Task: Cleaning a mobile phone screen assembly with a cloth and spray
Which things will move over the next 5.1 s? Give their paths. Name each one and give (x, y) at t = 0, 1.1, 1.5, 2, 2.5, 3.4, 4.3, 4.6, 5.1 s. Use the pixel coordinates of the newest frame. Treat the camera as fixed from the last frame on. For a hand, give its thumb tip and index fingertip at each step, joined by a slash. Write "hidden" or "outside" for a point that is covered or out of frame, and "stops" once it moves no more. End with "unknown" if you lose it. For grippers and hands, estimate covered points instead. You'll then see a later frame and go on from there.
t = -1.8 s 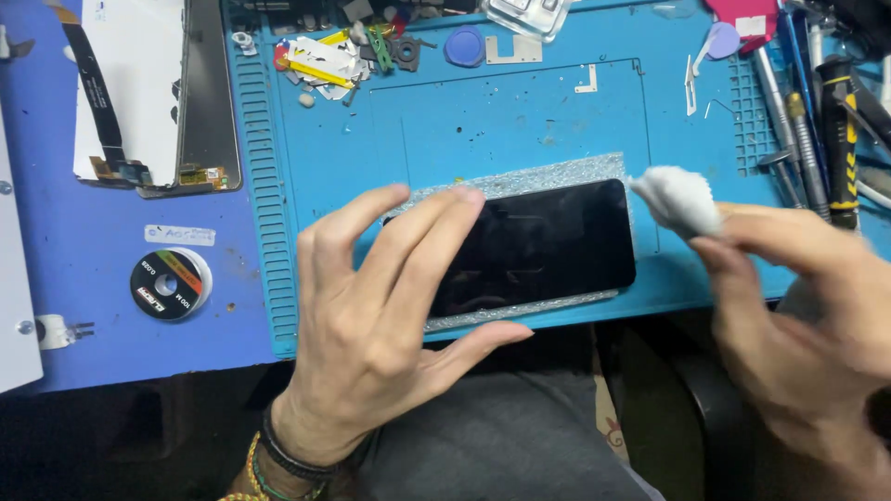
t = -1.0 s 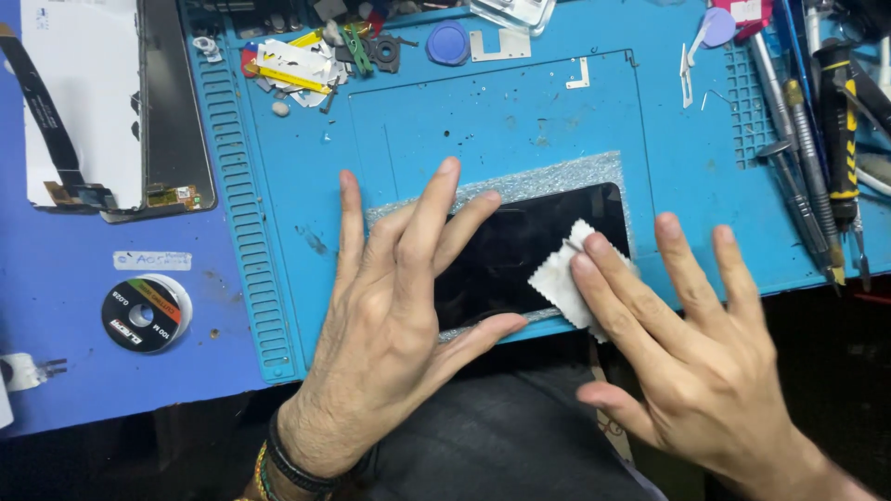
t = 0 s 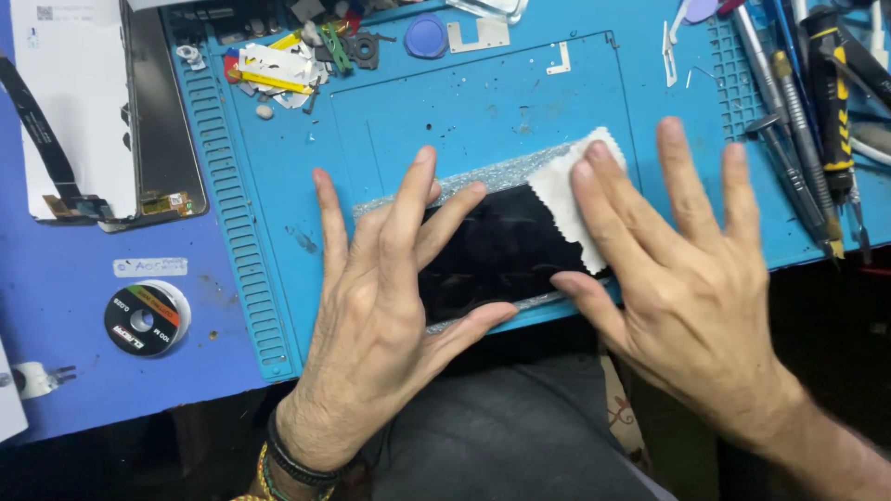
white cleaning cloth: (579, 195) (536, 218) (527, 284) (473, 255) (517, 224) (416, 258) (399, 281) (422, 294) (395, 283)
left hand: (525, 309)/(435, 176) (526, 317)/(450, 182) (520, 317)/(447, 186) (434, 336)/(278, 207) (440, 329)/(275, 227) (445, 327)/(318, 212) (439, 327)/(304, 205) (441, 332)/(310, 203) (436, 336)/(232, 209)
right hand: (564, 298)/(584, 187) (532, 324)/(542, 191) (537, 380)/(513, 272) (491, 357)/(496, 216) (503, 327)/(497, 215) (444, 354)/(441, 221) (411, 381)/(390, 263) (427, 395)/(402, 277) (406, 377)/(384, 261)

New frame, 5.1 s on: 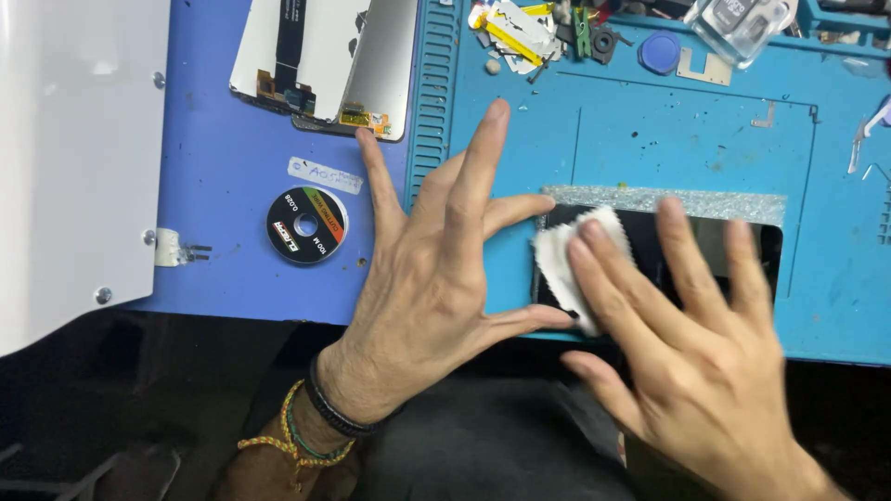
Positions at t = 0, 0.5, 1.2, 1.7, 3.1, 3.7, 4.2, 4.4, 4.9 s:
white cleaning cloth: (579, 264) (578, 252) (574, 236) (559, 244) (612, 278) (665, 282) (632, 264) (591, 301) (563, 281)
left hand: (585, 327)/(497, 144) (587, 321)/(493, 130) (588, 334)/(528, 152) (575, 337)/(525, 143) (575, 335)/(529, 143) (577, 334)/(517, 139) (577, 390)/(581, 216) (584, 364)/(576, 190) (577, 357)/(568, 199)
right hand: (561, 356)/(572, 240) (543, 349)/(570, 229) (565, 325)/(589, 211) (557, 332)/(562, 226) (613, 386)/(583, 274) (639, 398)/(639, 268) (609, 402)/(619, 248) (584, 433)/(576, 297) (568, 406)/(569, 266)

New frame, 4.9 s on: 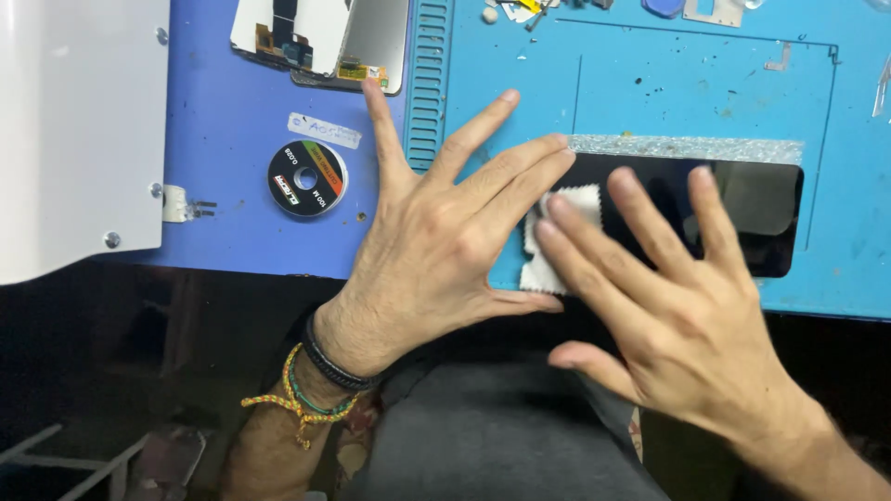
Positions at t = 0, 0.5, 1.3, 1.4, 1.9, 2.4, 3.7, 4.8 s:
white cleaning cloth: (561, 237) (646, 199) (743, 262) (735, 246) (655, 257) (687, 194) (663, 245) (682, 208)
left hand: (576, 314)/(563, 149) (588, 314)/(566, 147) (605, 311)/(579, 150) (602, 310)/(580, 154) (605, 297)/(585, 153) (593, 280)/(583, 149) (600, 293)/(600, 137) (602, 296)/(592, 119)
right hand: (568, 361)/(568, 222) (610, 321)/(633, 188) (681, 379)/(694, 257) (686, 349)/(716, 223) (642, 373)/(650, 240) (673, 315)/(718, 166) (644, 343)/(685, 213) (637, 304)/(695, 174)

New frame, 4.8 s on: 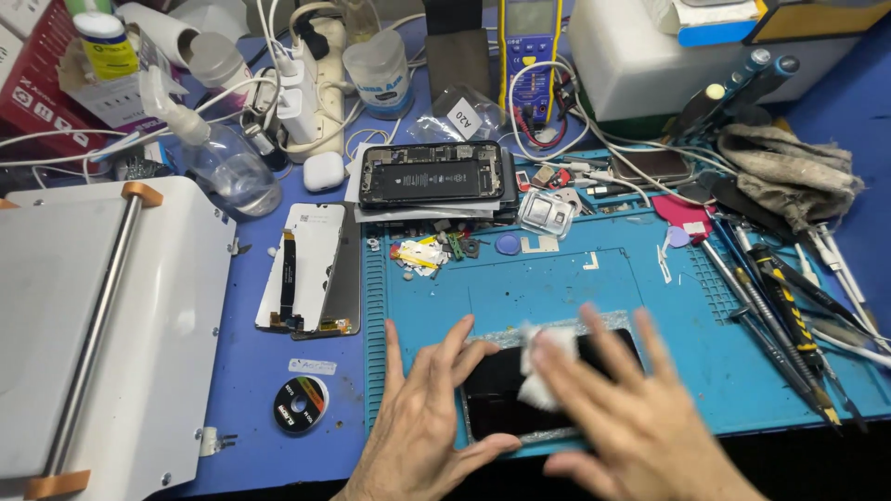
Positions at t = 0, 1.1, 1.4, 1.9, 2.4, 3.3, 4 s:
white cleaning cloth: (550, 365) (586, 406) (612, 404) (578, 366) (610, 342) (570, 337) (538, 400)
right hand: (549, 442)/(543, 342) outside/(588, 388) outside/(599, 392) (597, 465)/(585, 342) (609, 432)/(591, 344) (579, 421)/(556, 337) outside/(513, 409)

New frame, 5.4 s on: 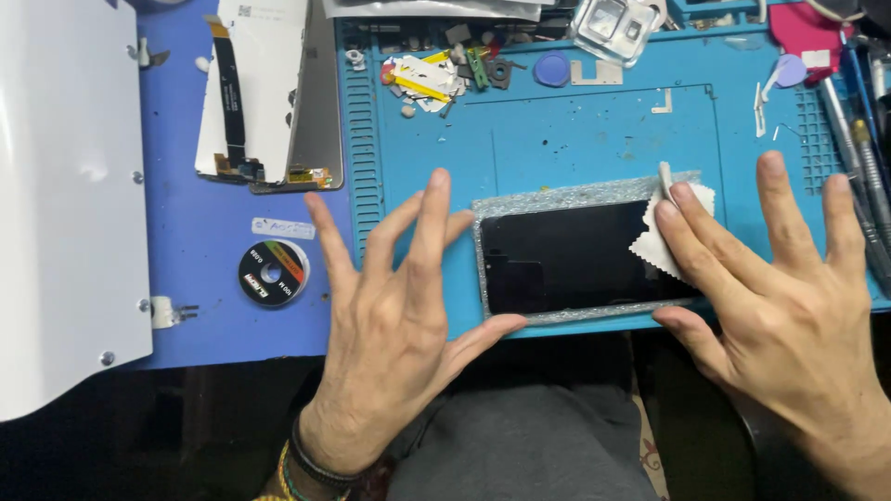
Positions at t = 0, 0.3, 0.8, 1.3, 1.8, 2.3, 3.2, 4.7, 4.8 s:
white cleaning cloth: (672, 230) (489, 249) (553, 248) (526, 284) (494, 228) (536, 305) (530, 272) (661, 284) (626, 284)
left hand: (534, 314)/(434, 186) (531, 330)/(413, 185) (530, 330)/(421, 191) (533, 326)/(408, 186) (533, 342)/(399, 183) (529, 330)/(386, 179) (522, 332)/(408, 182) (528, 343)/(426, 181) (524, 343)/(445, 188)
right hand: (653, 317)/(662, 202) (489, 354)/(483, 232) (542, 353)/(521, 239) (524, 377)/(505, 275) (472, 340)/(478, 223) (526, 403)/(511, 296) (510, 354)/(507, 250) (642, 375)/(635, 284) (613, 373)/(610, 276)

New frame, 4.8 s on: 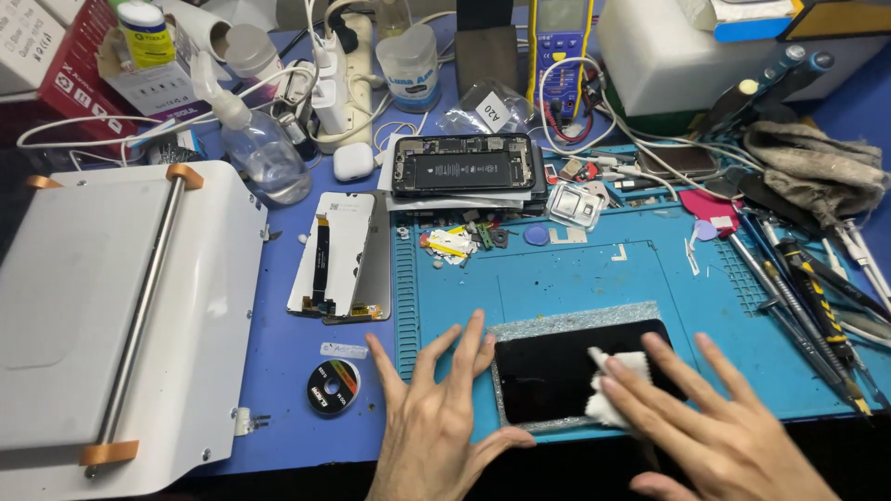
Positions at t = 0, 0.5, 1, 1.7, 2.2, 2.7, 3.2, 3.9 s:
white cleaning cloth: (617, 385) (523, 399) (552, 397) (522, 361) (543, 428) (625, 380) (557, 385) (601, 370)
left hand: (542, 440)/(473, 312) (536, 435)/(498, 337) (538, 435)/(504, 340) (540, 439)/(498, 333) (535, 438)/(496, 324) (554, 444)/(498, 323) (557, 425)/(511, 330) (558, 430)/(511, 335)
right hand: (623, 471)/(600, 376) (530, 499)/(511, 395) outside/(554, 400) (526, 471)/(501, 366) outside/(529, 423) (643, 443)/(617, 365) outside/(550, 390) (591, 450)/(573, 362)

